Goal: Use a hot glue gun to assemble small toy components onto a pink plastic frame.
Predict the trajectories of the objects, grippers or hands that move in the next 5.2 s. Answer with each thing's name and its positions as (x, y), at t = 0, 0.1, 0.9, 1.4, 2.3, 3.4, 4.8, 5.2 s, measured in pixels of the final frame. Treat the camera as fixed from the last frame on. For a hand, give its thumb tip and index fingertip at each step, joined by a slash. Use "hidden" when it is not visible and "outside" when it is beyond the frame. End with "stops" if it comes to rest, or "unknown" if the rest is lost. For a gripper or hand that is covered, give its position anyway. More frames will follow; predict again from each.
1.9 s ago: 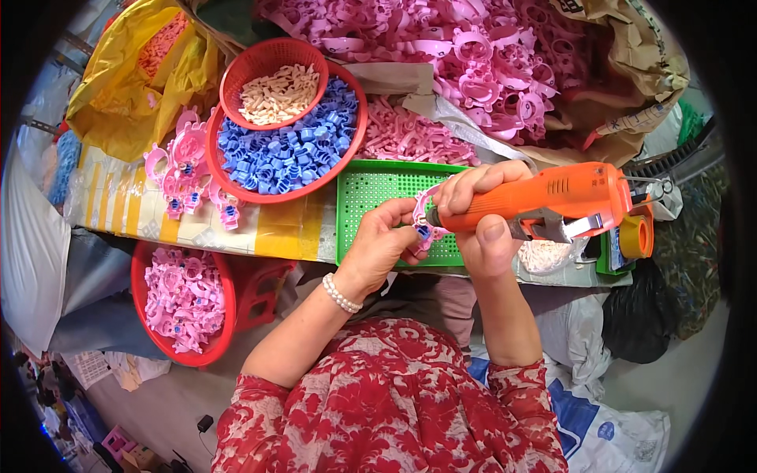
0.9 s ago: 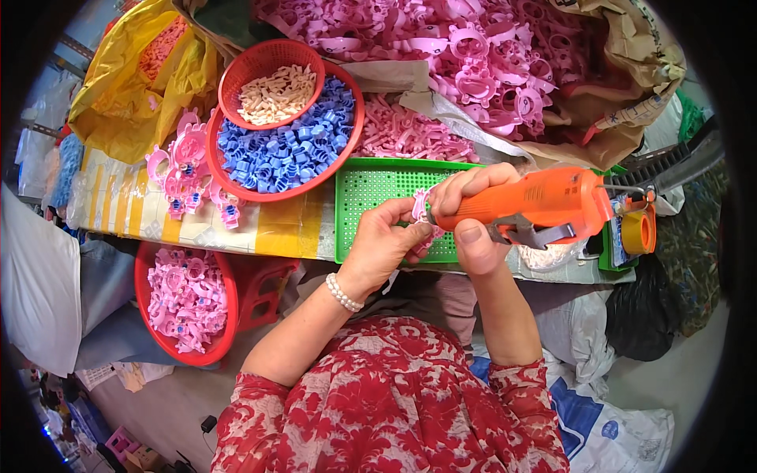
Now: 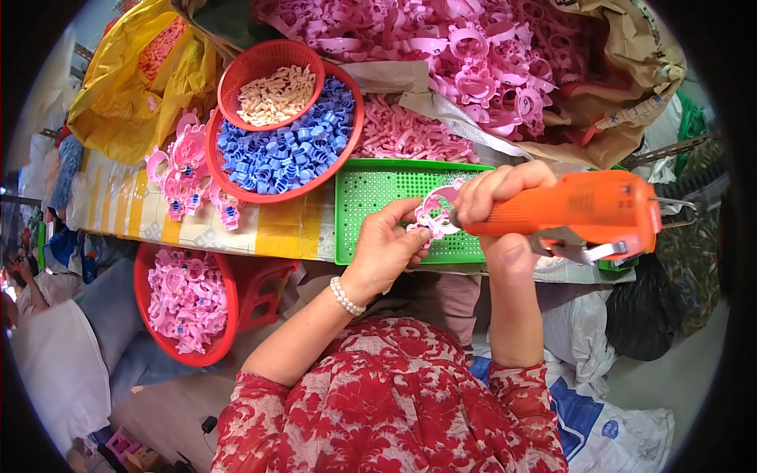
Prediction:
orange electric screwdriver: (558, 209) (569, 204) (535, 178) (535, 178) (541, 96) (502, 72) (508, 68) (508, 68)
pink plastic toy frame: (439, 212) (437, 208) (290, 171) (165, 141) hidden hidden hidden hidden
pink plastic toy frame: hidden hidden hidden hidden hidden hidden (416, 190) (333, 202)
green perforated tray: (412, 209) (412, 209) (412, 209) (412, 209) (420, 213) (447, 213) stops
left hand: (430, 231)/(428, 206) (427, 232)/(424, 201) (302, 209)/(291, 172) (191, 147)/(157, 142) (339, 228)/(332, 189) (370, 225)/(375, 183) (422, 262)/(390, 174) (310, 213)/(324, 182)
right hand: (508, 247)/(504, 184) (514, 236)/(525, 177) (504, 189)/(508, 163) (492, 188)/(505, 162) (493, 122)/(508, 110) (450, 112)/(464, 100) (411, 233)/(405, 228) (362, 140)/(359, 128)

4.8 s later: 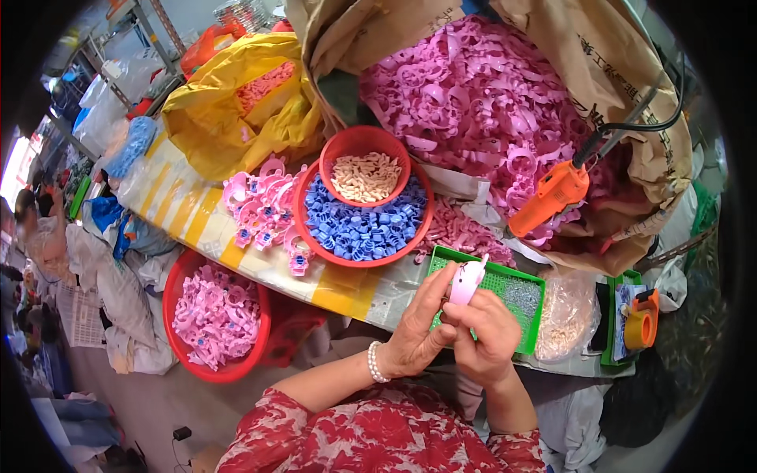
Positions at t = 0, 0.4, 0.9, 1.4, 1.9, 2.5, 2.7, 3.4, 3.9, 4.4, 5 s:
pink plastic toy frame: (466, 284) (395, 278) (377, 270) (382, 261) (390, 266) (403, 266) (436, 286) (452, 305) (446, 295) (437, 291) (430, 288)
small blue plastic piece: hidden hidden hidden (397, 282) (384, 291) (408, 305) (415, 310) (440, 324) (436, 316) (425, 311) (425, 312)
left hand: (460, 336)/(450, 268) (376, 283)/(390, 260) (346, 273)/(373, 255) (353, 266)/(375, 243) (364, 275)/(384, 250) (405, 282)/(405, 253) (438, 303)/(440, 278) (433, 299)/(454, 294) (428, 296)/(448, 286) (441, 309)/(439, 282) (445, 315)/(435, 282)
right hand: (455, 314)/(453, 309) (429, 235)/(429, 224) (424, 218)/(422, 215) (405, 282)/(405, 280) (392, 288)/(409, 279) (459, 301)/(468, 298) (516, 310)/(518, 313) (561, 324)/(566, 326) (551, 319)/(555, 328) (445, 327)/(453, 320) (456, 327)/(462, 320)

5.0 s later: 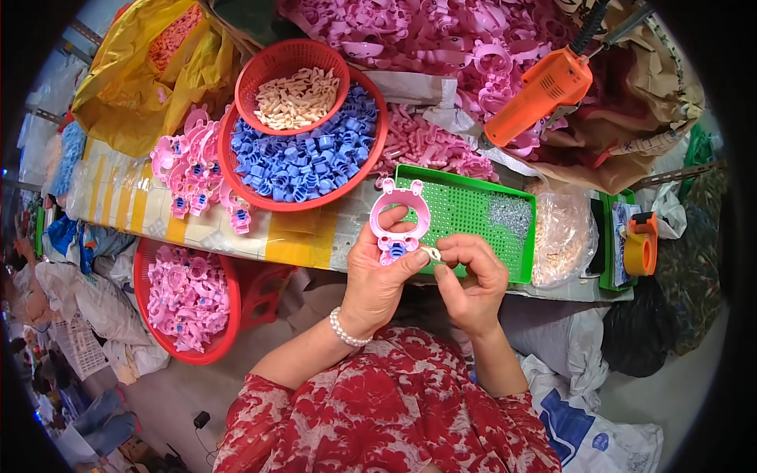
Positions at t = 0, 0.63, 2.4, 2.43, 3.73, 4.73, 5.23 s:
pink plastic toy frame: (399, 220) (409, 227) (416, 258) (417, 258) (343, 237) (339, 224) (350, 229)
small blue plastic piece: (397, 250) (403, 255) (405, 280) (405, 279) (339, 272) (337, 256) (347, 259)
small cream plastic piece: hidden hidden hidden hidden hidden (355, 230) (362, 245)
left hand: (423, 251)/(404, 211) (380, 231)/(407, 210) (401, 243)/(428, 251) (400, 242)/(428, 250) (331, 247)/(335, 241) (306, 233)/(333, 224) (329, 252)/(341, 230)
right hand: (438, 264)/(444, 254) (438, 259)/(440, 251) (424, 267)/(419, 255) (426, 267)/(422, 254) (310, 100)/(310, 93) (376, 225)/(381, 219) (369, 251)/(384, 248)

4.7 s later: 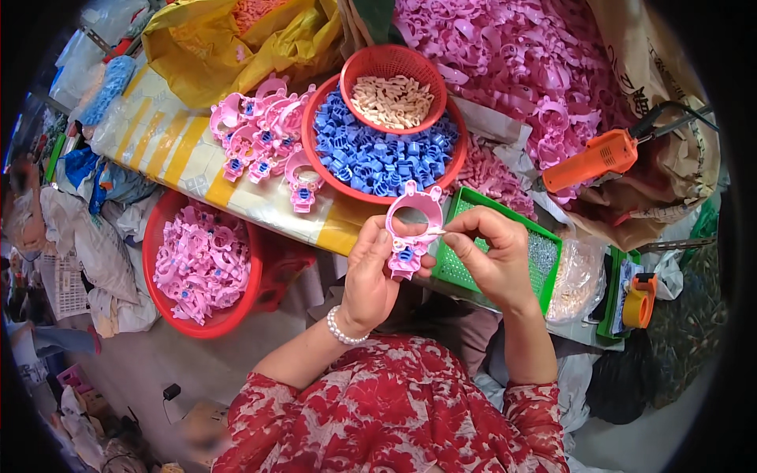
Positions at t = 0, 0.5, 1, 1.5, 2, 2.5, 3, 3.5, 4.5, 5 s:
pink plastic toy frame: (413, 227) (422, 234) (421, 237) (428, 242) (431, 245) (430, 248) (432, 250) stops
small blue plastic piece: (405, 255) (415, 260) (411, 264) (414, 269) (417, 272) (417, 274) (418, 276) stops
small cream plastic piece: (428, 235) (428, 251) hidden hidden hidden hidden hidden hidden hidden hidden
left hand: (381, 228)/(406, 226) (401, 250)/(414, 233) (391, 239)/(415, 234) (390, 238)/(418, 241) (398, 242)/(421, 246) (409, 250)/(421, 247) (413, 250)/(423, 248) stops
right hand: (448, 235)/(453, 231) (434, 257)/(446, 257) (455, 247)/(454, 249) (442, 263)/(440, 248) (440, 270)/(440, 260) (437, 270)/(442, 263) stops

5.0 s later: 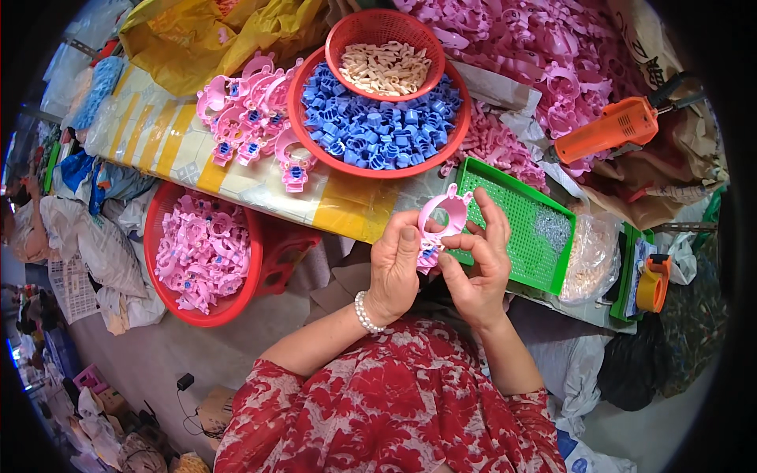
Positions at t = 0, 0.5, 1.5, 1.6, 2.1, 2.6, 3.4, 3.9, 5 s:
pink plastic toy frame: (441, 223) (438, 224) (452, 237) (456, 239) (461, 242) (463, 239) (464, 240) (454, 231) (427, 234)
small blue plastic piece: (427, 253) (423, 253) (432, 259) (435, 262) (441, 263) hidden hidden hidden hidden
left hand: (409, 225)/(431, 221) (408, 228)/(426, 221) (410, 220)/(447, 228) (423, 230)/(451, 231) (440, 239)/(458, 230) (451, 244)/(460, 238) (458, 246)/(460, 227) (450, 241)/(450, 224) (413, 243)/(453, 212)
right hand: (445, 250)/(448, 243) (438, 251)/(443, 245) (439, 273)/(471, 206) (441, 276)/(475, 210) (443, 278)/(482, 216) (448, 274)/(483, 214) (452, 272)/(484, 218) (508, 182)/(506, 164) (478, 268)/(484, 251)

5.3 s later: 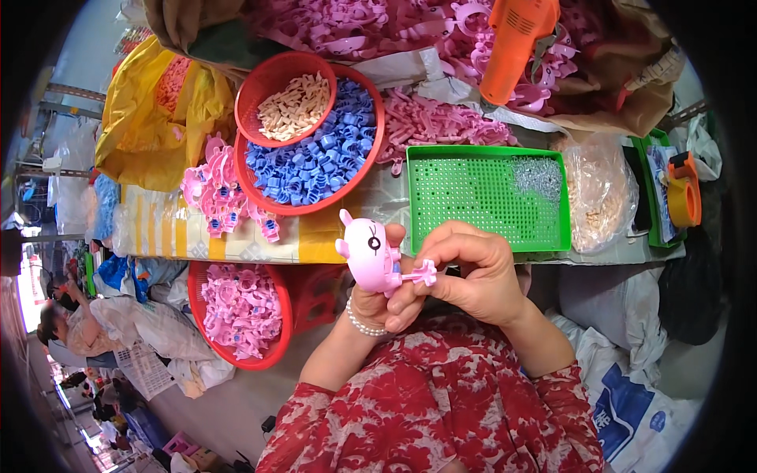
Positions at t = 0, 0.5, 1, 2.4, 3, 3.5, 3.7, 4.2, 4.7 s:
pink plastic toy frame: (370, 253) (375, 257) (393, 254) (407, 248) (417, 277) (391, 300) (379, 303) (386, 305) (406, 295)
small blue plastic piece: (395, 268) (397, 272) hidden hidden hidden (412, 301) (405, 302) (411, 305) hidden
small pink toy limb: (421, 274) (418, 277) (423, 274) hidden (442, 287) (420, 321) (409, 322) (416, 328) (435, 313)
small pink toy limb: hidden hidden hidden (442, 129) (448, 248) (443, 277) (437, 284) (431, 290) (434, 275)
left hand: (365, 279)/(398, 221) (368, 282)/(403, 223) (376, 272)/(415, 226) (396, 259)/(395, 218) (397, 278)/(422, 231) (372, 288)/(409, 264) (372, 256)/(413, 298) (373, 264)/(422, 291) (378, 268)/(429, 260)
right hand: (418, 286)/(424, 269) (418, 290)/(422, 275) (419, 287)/(429, 277) (443, 134)/(455, 130) (453, 251)/(442, 239) (445, 287)/(442, 276) (435, 296)/(438, 284) (431, 300)/(438, 292) (431, 290)/(442, 286)

